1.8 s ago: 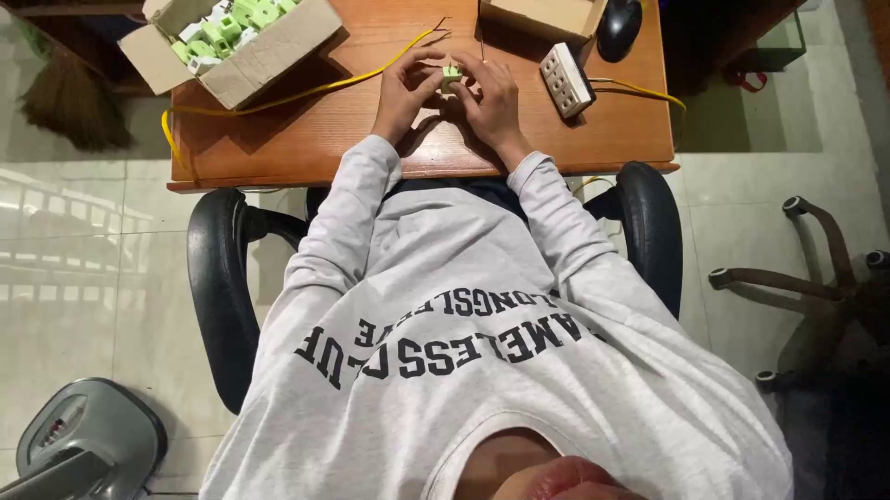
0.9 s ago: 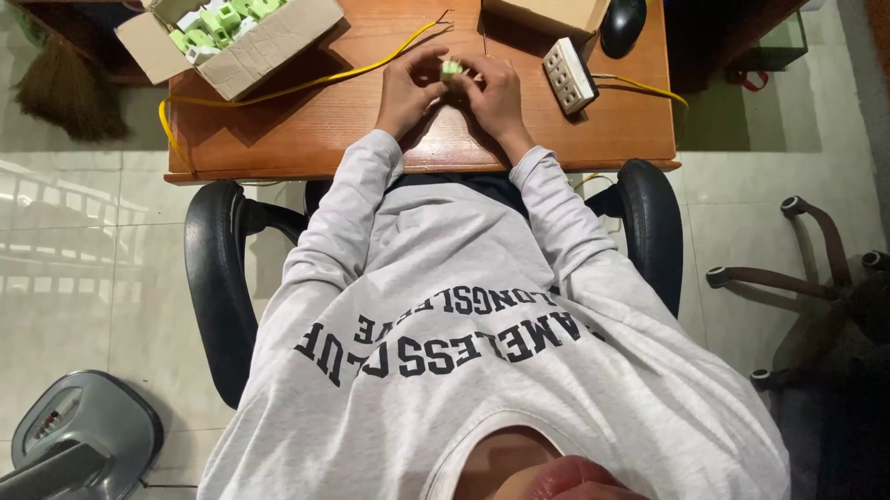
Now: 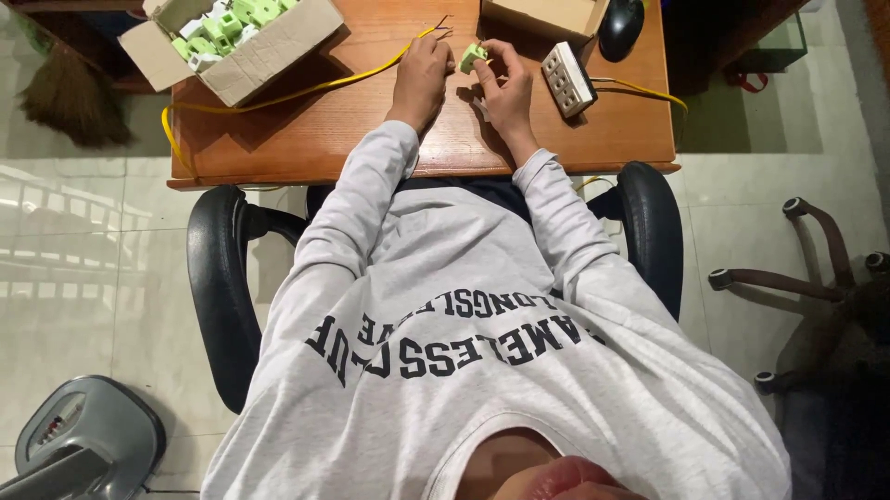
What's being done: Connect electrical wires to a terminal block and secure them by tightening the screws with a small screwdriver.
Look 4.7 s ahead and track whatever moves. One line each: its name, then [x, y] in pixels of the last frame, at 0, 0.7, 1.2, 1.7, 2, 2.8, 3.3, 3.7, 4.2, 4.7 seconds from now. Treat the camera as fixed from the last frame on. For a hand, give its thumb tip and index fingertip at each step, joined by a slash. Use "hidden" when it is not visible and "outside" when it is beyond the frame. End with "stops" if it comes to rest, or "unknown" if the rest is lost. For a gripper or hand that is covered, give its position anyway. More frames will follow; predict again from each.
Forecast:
green electrical plug: [473, 57] [472, 59] [451, 74] [456, 69] [454, 68] stops
left hand: [450, 60]/[447, 61] [445, 59]/[442, 62] [451, 59]/[451, 64] [455, 71]/[459, 62] [454, 83]/[457, 61] stops
right hand: [476, 56]/[478, 47] [475, 57]/[477, 45] [453, 73]/[456, 61] [457, 67]/[461, 54] [454, 68]/[458, 57] stops

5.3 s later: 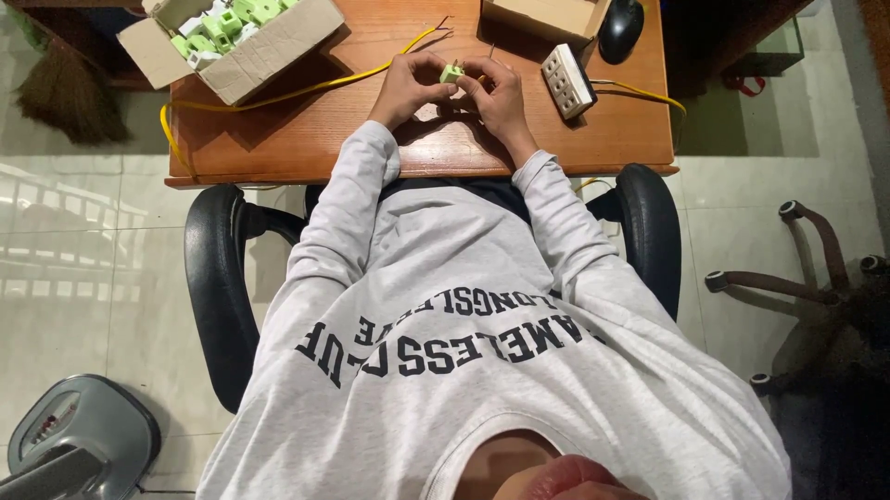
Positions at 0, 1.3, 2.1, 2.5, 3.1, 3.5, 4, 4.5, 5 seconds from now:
green electrical plug: [451, 74] [450, 77] [449, 82] [452, 76] [485, 49] [483, 51] [478, 56] [453, 80] [460, 73]
small yellow and red screwdriver: [491, 54] [491, 54] [491, 54] [491, 54] [491, 54] [480, 80] [479, 85] [490, 72] [490, 72]
left hand: [459, 90]/[450, 77] [458, 92]/[453, 77] [459, 94]/[445, 82] [457, 91]/[447, 83] [441, 86]/[446, 66] [487, 108]/[486, 102] [471, 89]/[466, 90] [454, 71]/[452, 56] [456, 79]/[452, 47]
right hand: [454, 75]/[457, 64] [451, 78]/[454, 70] [452, 79]/[456, 74] [454, 76]/[458, 70] [498, 49]/[498, 43] [496, 48]/[495, 45] [491, 54]/[490, 49] [463, 72]/[463, 71] [468, 65]/[470, 65]

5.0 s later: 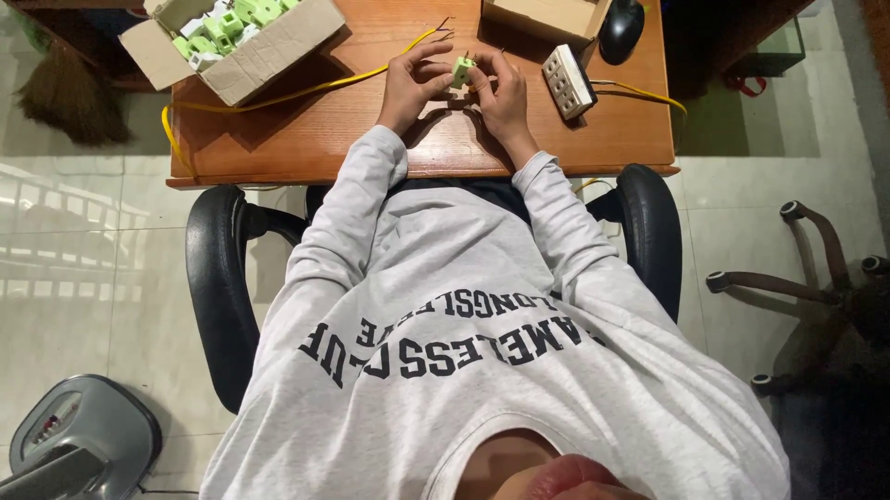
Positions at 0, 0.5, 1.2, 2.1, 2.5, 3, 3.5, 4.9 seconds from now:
green electrical plug: [460, 71] [459, 72] [455, 73] [459, 69] [459, 69] [449, 79] [444, 85] [454, 89]
left hand: [457, 77]/[452, 45] [461, 83]/[458, 49] [461, 85]/[460, 59] [465, 83]/[455, 71] [463, 83]/[456, 70] [461, 90]/[448, 74] [460, 90]/[444, 76] [438, 88]/[445, 77]
right hand: [468, 64]/[471, 63] [465, 67]/[467, 64] [460, 71]/[464, 66] [465, 68]/[468, 64] [464, 67]/[467, 65] [455, 77]/[456, 71] [449, 85]/[451, 75] [450, 99]/[448, 75]

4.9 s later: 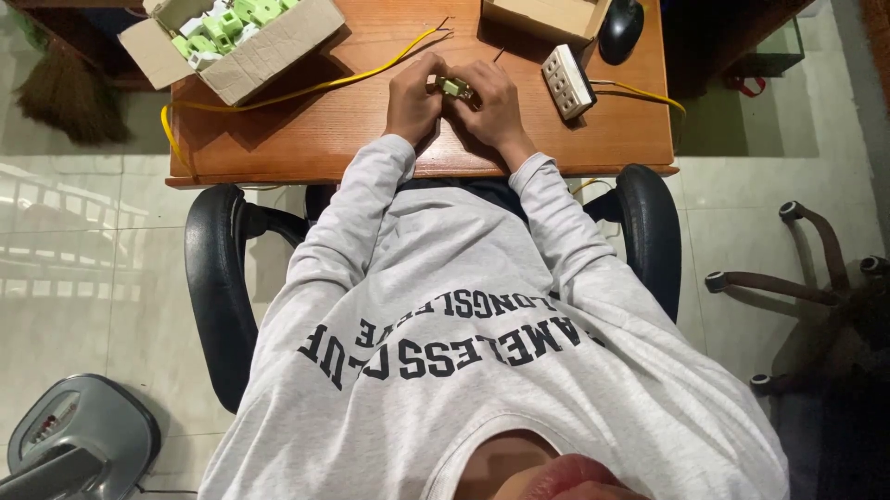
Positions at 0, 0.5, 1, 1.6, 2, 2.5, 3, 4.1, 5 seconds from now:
green electrical plug: [453, 87] [457, 74] [471, 61] [471, 58] [472, 61] [471, 63] stops
left hand: [438, 87]/[445, 76] [452, 85]/[451, 62] [454, 138]/[449, 129] [455, 113]/[446, 110] [445, 100]/[433, 99] [431, 98]/[422, 96] [419, 91]/[422, 95] [445, 95]/[430, 94] [473, 81]/[457, 83]
right hand: [450, 98]/[447, 74] [467, 76]/[457, 61] [470, 68]/[472, 47] [466, 68]/[474, 46] [469, 68]/[476, 52] [467, 70]/[475, 56] [469, 70]/[474, 56] [467, 72]/[473, 55] [464, 72]/[465, 67]

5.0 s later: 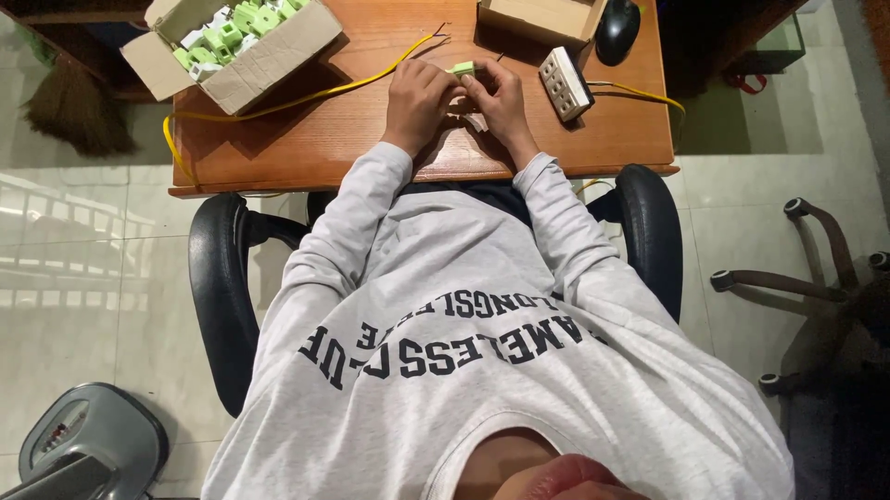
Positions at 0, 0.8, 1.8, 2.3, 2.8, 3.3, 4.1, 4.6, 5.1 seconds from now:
green electrical plug: [463, 68] [462, 73] [456, 77] [454, 79] [452, 76] [454, 76] [452, 82] stops
left hand: [470, 83]/[454, 85] [478, 90]/[460, 84] [462, 79]/[458, 78] [466, 85]/[458, 84] [463, 80]/[460, 80] [460, 85]/[463, 76] [455, 86]/[455, 73] stops
right hand: [461, 74]/[462, 69] [464, 77]/[458, 76] [457, 80]/[460, 70] [459, 76]/[459, 71] [457, 79]/[457, 64] [458, 77]/[459, 65] [454, 81]/[460, 73] [450, 98]/[461, 86] [450, 92]/[458, 79]

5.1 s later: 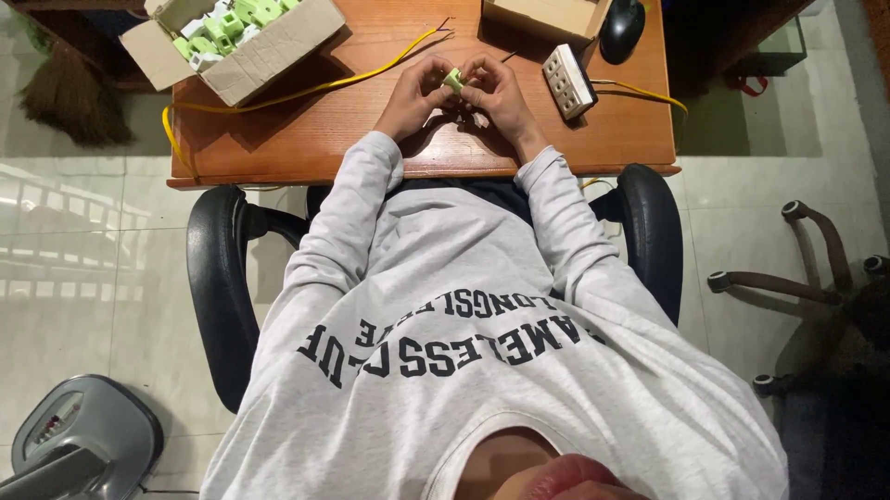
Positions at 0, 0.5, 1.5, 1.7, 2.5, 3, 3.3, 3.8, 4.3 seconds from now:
green electrical plug: [453, 79] [451, 77] [430, 52] [425, 45] [426, 48] [427, 52] stops
small yellow and red screwdriver: [505, 58] [505, 58] [463, 70] [483, 60] [471, 71] stops
left hand: [457, 87]/[455, 75] [454, 86]/[449, 79] [441, 64]/[425, 60] [437, 55]/[420, 55] [435, 61]/[420, 57] [439, 64]/[422, 60] [438, 65]/[421, 61] [439, 66]/[420, 62] [438, 73]/[421, 63]
right hand: [455, 89]/[463, 76] [458, 75]/[462, 63] [463, 95]/[466, 87] [493, 66]/[487, 54] [488, 76]/[471, 70] [481, 73]/[482, 69] [474, 75]/[483, 61] [478, 70]/[490, 71] [468, 75]/[487, 74]

